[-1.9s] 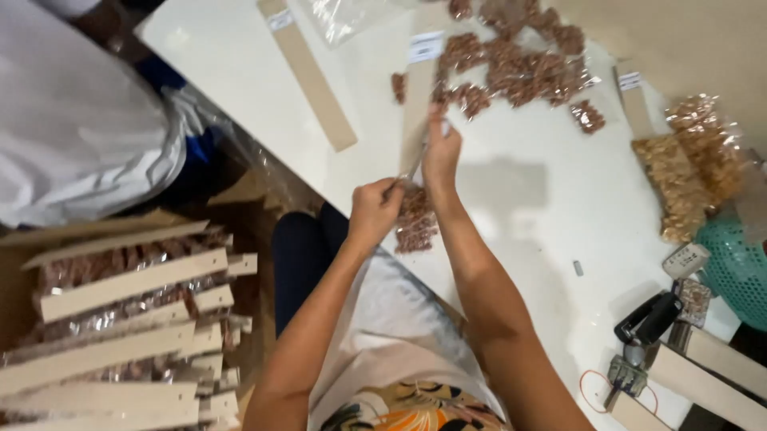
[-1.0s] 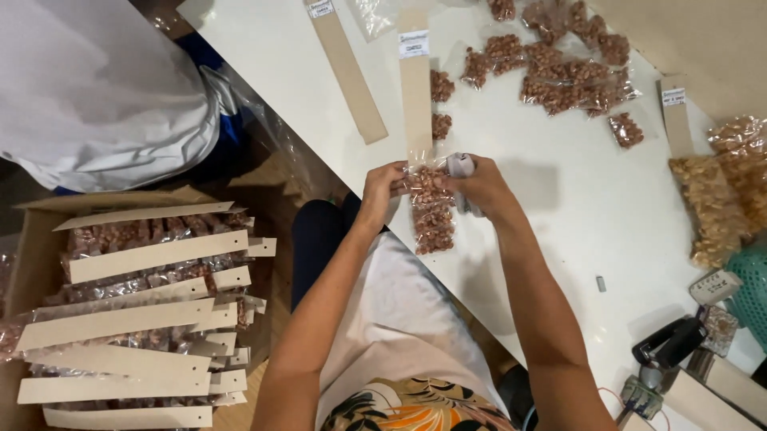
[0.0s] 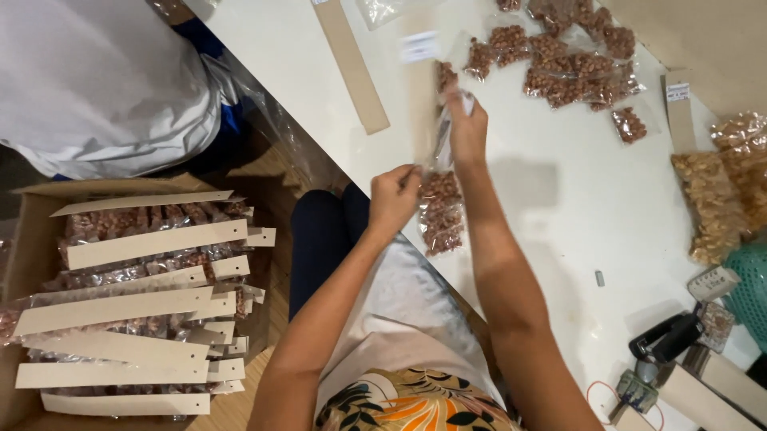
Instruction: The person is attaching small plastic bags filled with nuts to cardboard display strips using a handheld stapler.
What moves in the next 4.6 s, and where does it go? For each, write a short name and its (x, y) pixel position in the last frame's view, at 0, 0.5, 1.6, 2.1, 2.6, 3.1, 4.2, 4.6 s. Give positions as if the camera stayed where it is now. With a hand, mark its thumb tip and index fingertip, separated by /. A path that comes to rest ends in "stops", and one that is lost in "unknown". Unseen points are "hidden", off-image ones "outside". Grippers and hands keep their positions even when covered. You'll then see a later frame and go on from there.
white handheld stapler: (449, 129) (481, 132) (459, 133) (479, 90) (483, 120) (454, 125) (470, 116) (565, 85)
labeled cardboard display strip: (424, 120) (397, 143) (444, 133) (407, 156) (413, 148) (418, 145) (443, 159) (439, 186)
small bag of nuts: (439, 187) (422, 190) hidden hidden hidden hidden hidden hidden
small bag of nuts: (456, 137) (468, 151) (440, 185) (422, 183) (423, 183) hidden hidden hidden
small bag of nuts: (446, 75) (446, 75) (446, 75) (446, 75) (460, 157) (423, 171) (447, 177) (444, 192)
left hand: (418, 173)/(423, 171) (394, 169)/(397, 163) (427, 169)/(433, 184) (398, 167)/(404, 166) (403, 160)/(407, 150) (404, 148)/(408, 163) (430, 160)/(434, 161) (423, 169)/(429, 177)
right hand: (444, 90)/(442, 98) (474, 149)/(476, 126) (471, 84)/(451, 89) (461, 99)/(487, 94) (461, 142)/(459, 131) (436, 142)/(436, 120) (472, 76)/(457, 90) (545, 85)/(578, 81)

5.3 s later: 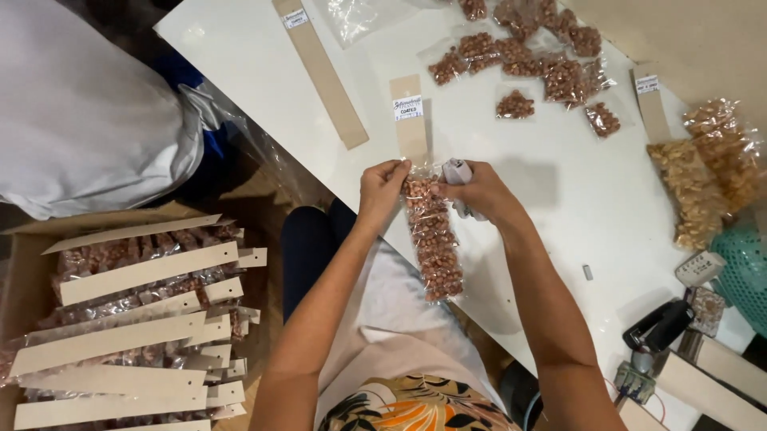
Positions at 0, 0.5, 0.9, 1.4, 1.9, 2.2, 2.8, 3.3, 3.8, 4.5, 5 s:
white handheld stapler: (458, 180) (475, 140) (465, 130) (480, 146) (468, 156) (463, 166) (495, 130) (467, 129) (601, 142) (467, 164) (483, 133)
labeled cardboard display strip: (422, 186) (452, 185) (443, 190) (423, 201) (431, 199) (431, 204) (439, 204) (446, 207) (434, 222) (440, 222) (455, 229)
small bag of nuts: (423, 192) (452, 197) (447, 189) (424, 193) hidden hidden hidden hidden hidden hidden hidden
small bag of nuts: (515, 105) (515, 105) (515, 105) (443, 154) (428, 163) (425, 173) (439, 182) (447, 182) (429, 191) hidden hidden
small bag of nuts: (602, 119) (602, 119) (602, 119) (602, 119) (602, 119) (602, 119) (602, 119) (602, 119) (594, 121) (436, 179) (459, 190)
left hand: (412, 163)/(418, 171) (441, 171)/(444, 177) (429, 164)/(429, 171) (403, 162)/(407, 158) (403, 144)/(415, 159) (411, 154)/(418, 168) (427, 161)/(433, 165) (438, 165)/(442, 174) (410, 162)/(414, 163) (421, 158)/(426, 165) (446, 171)/(453, 172)
right hand: (433, 190)/(444, 184) (501, 93)/(477, 108) (465, 79)/(461, 98) (454, 150)/(462, 152) (441, 168)/(447, 144) (425, 182)/(431, 147) (522, 89)/(493, 110) (480, 83)/(467, 112) (607, 114)/(618, 132) (446, 178)/(452, 170) (501, 85)/(478, 113)

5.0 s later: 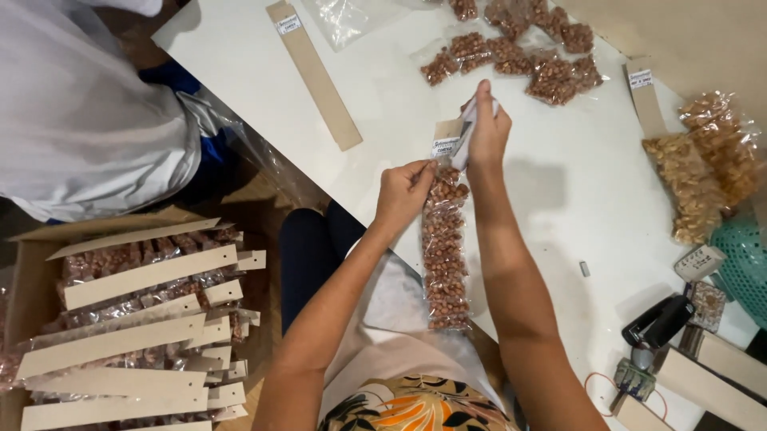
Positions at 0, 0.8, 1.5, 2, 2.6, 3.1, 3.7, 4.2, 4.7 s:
white handheld stapler: (470, 129) (510, 198) (465, 213) (583, 17) (484, 121) (475, 141) (481, 158) (504, 156) (503, 145)
labeled cardboard display strip: (445, 225) (187, 290) (119, 296) stops
labeled cardboard display strip: (315, 75) (315, 75) (315, 75) (315, 75) (332, 90) (311, 91) (416, 70) (441, 75) (504, 85)
small bag of nuts: hidden hidden hidden hidden (471, 158) (444, 173) (445, 193) (451, 194) (463, 190)
small bag of nuts: hidden hidden hidden hidden (512, 161) (524, 185) stops
small bag of nuts: hidden hidden hidden hidden (443, 123) (416, 145) stops
small bag of nuts: hidden hidden hidden hidden (458, 109) (454, 124) stops
small bag of nuts: hidden hidden hidden hidden (492, 102) (507, 113) stops
left hand: (434, 169)/(442, 169) (141, 308)/(162, 300) (351, 148)/(331, 136) (337, 134)/(324, 140) (332, 144)/(327, 144) (339, 160)/(335, 154) (419, 141)/(415, 131) (441, 171)/(439, 165) (462, 176)/(464, 177)
right hand: (485, 81)/(465, 110) (517, 158)/(510, 172) (452, 207)/(452, 193) (557, 22)/(584, 2) (480, 130)/(475, 96) (468, 154)/(482, 136) (445, 164)/(457, 154) (480, 155)/(480, 151) (524, 99)/(505, 107)

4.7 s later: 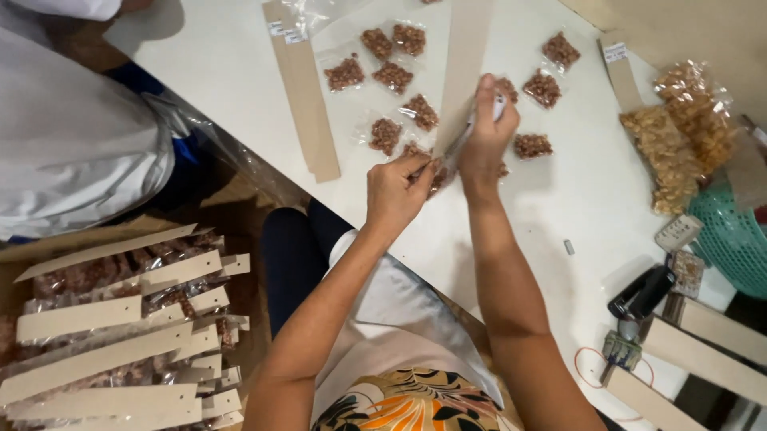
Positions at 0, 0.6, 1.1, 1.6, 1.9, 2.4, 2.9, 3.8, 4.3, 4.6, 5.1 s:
white handheld stapler: (470, 129) (542, 155) (462, 183) (480, 139) (467, 141) (497, 204) (453, 161) (479, 137) (455, 141) (400, 111) (444, 137)
labeled cardboard display strip: (465, 66) (388, 78) (395, 65) (457, 71) (472, 79) (366, 107) (397, 94) (475, 91) (452, 93) (344, 124) (336, 120)
small bag of nuts: (436, 177) (419, 192) hidden hidden hidden hidden hidden hidden hidden hidden hidden
small bag of nuts: (532, 145) (520, 158) (424, 180) (436, 191) (443, 190) (405, 208) hidden hidden hidden hidden hidden
small bag of nuts: (501, 170) (501, 170) (501, 170) (501, 170) (501, 170) (501, 170) (418, 190) (437, 197) (432, 195) (399, 209) (391, 202)
small bag of nuts: (383, 135) (383, 135) (383, 135) (383, 135) (383, 135) (383, 135) (383, 135) (383, 135) (383, 135) (383, 135) (413, 166)
left hand: (432, 164)/(434, 165) (407, 170)/(407, 160) (399, 163)/(406, 163) (429, 165)/(433, 163) (433, 171)/(435, 172) (386, 181)/(386, 175) (395, 179)/(402, 169) (425, 178)/(427, 189) (420, 176)/(420, 191) (370, 191)/(374, 188) (361, 181)/(362, 174)
right hand: (487, 79)/(469, 89) (519, 153)/(536, 155) (437, 183)/(447, 182) (512, 93)/(495, 112) (485, 88)/(466, 97) (481, 211)/(500, 205) (425, 170)/(433, 164) (503, 97)/(478, 91) (471, 99)/(464, 96) (385, 123)/(395, 109) (420, 164)/(422, 147)

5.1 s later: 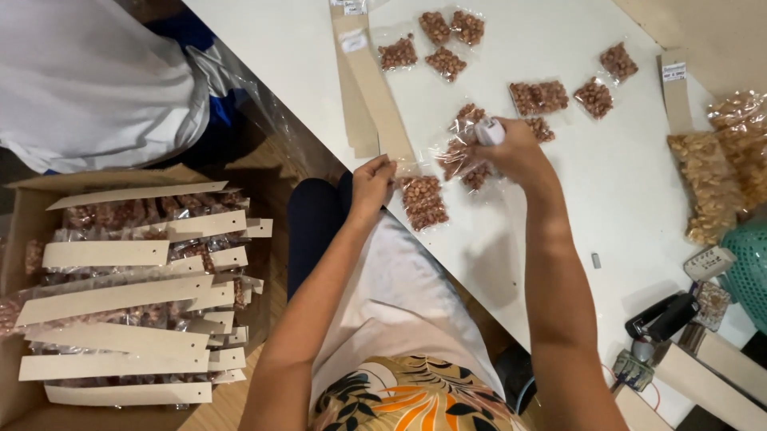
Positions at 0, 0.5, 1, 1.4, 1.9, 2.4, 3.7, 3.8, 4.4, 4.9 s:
white handheld stapler: (489, 133) (466, 150) (480, 134) (526, 138) (486, 166) (528, 139) (484, 167) (482, 167) (504, 133) (516, 128)
labeled cardboard display strip: (379, 102) (411, 91) (471, 98) (436, 111) (442, 116) (474, 115) (441, 126) (439, 126) (484, 128) (431, 135)
small bag of nuts: (455, 157) (429, 173) (456, 183) (445, 188) hidden hidden hidden hidden hidden hidden
small bag of nuts: (454, 149) (454, 149) (454, 149) (454, 149) (450, 178) (457, 185) hidden hidden hidden hidden
small bag of nuts: (538, 129) (538, 129) (538, 129) (538, 129) (538, 129) hidden (452, 173) (449, 173) (472, 181) (447, 182)
left hand: (393, 166)/(394, 160) (413, 155)/(416, 154) (445, 164)/(448, 172) (430, 163)/(433, 160) (429, 166)/(437, 156) (454, 160)/(457, 161) (431, 152)/(440, 154) (436, 149)/(442, 155) (462, 163)/(467, 164) (430, 156)/(435, 161)
right hand: (461, 157)/(464, 139) (447, 155)/(452, 150) (497, 83)/(474, 101) (505, 138)/(531, 136) (461, 172)/(469, 169) (545, 107)/(521, 125) (459, 175)/(471, 171) (455, 178)/(469, 173) (535, 81)/(506, 92) (488, 125)/(507, 129)

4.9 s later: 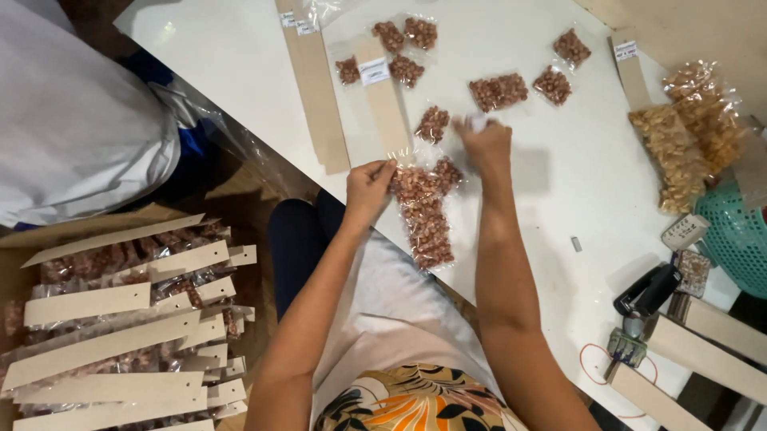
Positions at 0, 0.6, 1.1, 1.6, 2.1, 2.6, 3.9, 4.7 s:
white handheld stapler: (477, 125) (438, 134) (463, 119) (446, 122) (508, 133) (451, 129) (469, 212) (456, 140)
labeled cardboard display strip: (394, 141) (406, 142) (413, 143) (426, 148) (413, 168) (420, 170) (413, 191) (426, 189)
small bag of nuts: (433, 123) (410, 181) (418, 180) (428, 181) (421, 186) hidden hidden hidden
small bag of nuts: (447, 175) (447, 175) (447, 175) (447, 175) (447, 175) (447, 175) (447, 175) (422, 176)
small bag of nuts: (512, 89) (512, 89) (512, 89) (512, 89) (511, 108) (421, 171) (410, 184) hidden
left hand: (396, 162)/(402, 166) (392, 165)/(402, 152) (404, 152)/(410, 154) (416, 160)/(422, 161) (400, 162)/(406, 163) (405, 149)/(413, 150) (394, 159)/(396, 159) (399, 157)/(407, 153)
right hand: (450, 124)/(470, 126) (423, 161)/(427, 140) (458, 91)/(447, 97) (459, 74)/(452, 84) (510, 139)/(516, 124) (431, 146)/(432, 131) (463, 217)/(470, 202) (437, 166)/(436, 140)

